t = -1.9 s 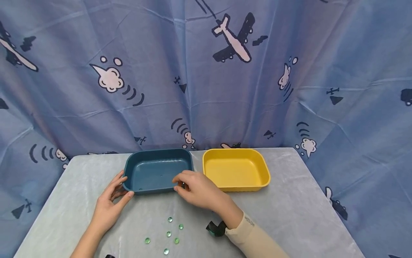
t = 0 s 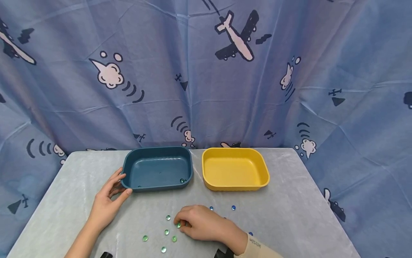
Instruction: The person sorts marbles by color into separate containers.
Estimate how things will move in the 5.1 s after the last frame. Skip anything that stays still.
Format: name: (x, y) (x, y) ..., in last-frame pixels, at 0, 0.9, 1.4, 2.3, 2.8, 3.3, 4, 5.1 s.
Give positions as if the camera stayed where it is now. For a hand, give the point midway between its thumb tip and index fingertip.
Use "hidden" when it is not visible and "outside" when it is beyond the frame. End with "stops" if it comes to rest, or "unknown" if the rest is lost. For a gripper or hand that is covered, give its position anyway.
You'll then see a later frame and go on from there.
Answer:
green glass marble: (178, 225) (179, 225) (179, 225) (178, 222) (178, 217) (177, 206) (180, 190) (178, 169)
right hand: (184, 227) (184, 227) (185, 226) (184, 224) (183, 218) (183, 206) (186, 187) (183, 170)

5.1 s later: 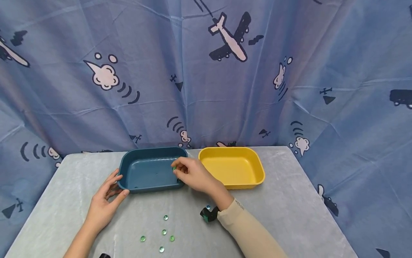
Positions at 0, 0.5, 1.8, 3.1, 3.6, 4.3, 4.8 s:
green glass marble: (174, 168) (141, 184) stops
right hand: (179, 170) (177, 168) (171, 183) (170, 211) (170, 216) stops

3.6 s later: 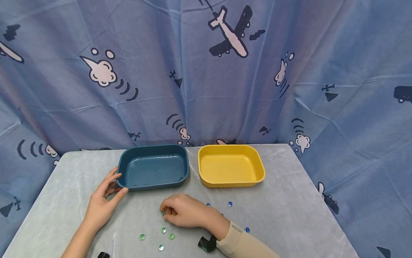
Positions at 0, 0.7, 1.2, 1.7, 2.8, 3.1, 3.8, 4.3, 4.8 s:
green glass marble: (165, 215) (166, 215) (165, 214) (161, 210) (166, 181) (170, 173) (173, 167) (158, 183) (158, 183)
right hand: (170, 215) (171, 218) (170, 216) (167, 213) (171, 183) (176, 174) (179, 167) (179, 168) (178, 171)

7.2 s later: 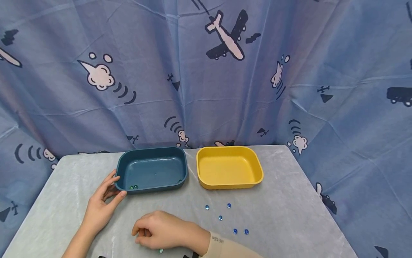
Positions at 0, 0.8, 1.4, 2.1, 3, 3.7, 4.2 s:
green glass marble: hidden (140, 239) (139, 240) (138, 237) (141, 216) (150, 199) (157, 185)
right hand: (143, 238) (146, 240) (147, 242) (145, 239) (148, 218) (155, 201) (162, 187)

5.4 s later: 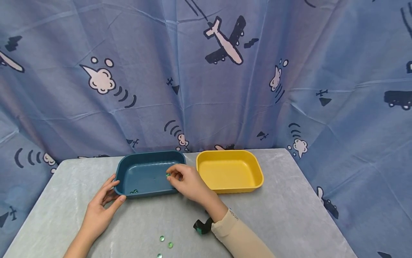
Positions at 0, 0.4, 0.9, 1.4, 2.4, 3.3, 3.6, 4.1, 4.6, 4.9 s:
green glass marble: (168, 175) (167, 185) (167, 185) hidden hidden hidden hidden hidden hidden hidden
green glass marble: (162, 239) (162, 239) (162, 239) (162, 239) (162, 239) (162, 239) (162, 239) (161, 237) (160, 234) (158, 227)
right hand: (174, 176) (174, 175) (175, 176) (172, 185) (165, 226) (167, 237) (169, 239) (169, 239) (168, 235) (165, 230)

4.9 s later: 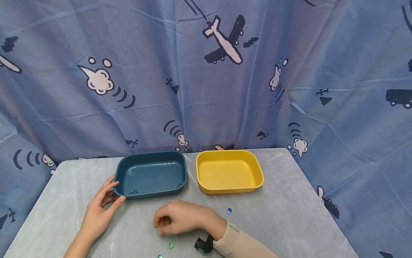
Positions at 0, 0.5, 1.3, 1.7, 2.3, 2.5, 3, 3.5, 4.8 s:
green glass marble: (158, 229) (156, 217) (165, 188) (168, 178) (174, 170) (174, 170) (174, 187) stops
right hand: (165, 231) (163, 219) (170, 190) (175, 179) (179, 172) (179, 172) (178, 173) (178, 178) (175, 221)

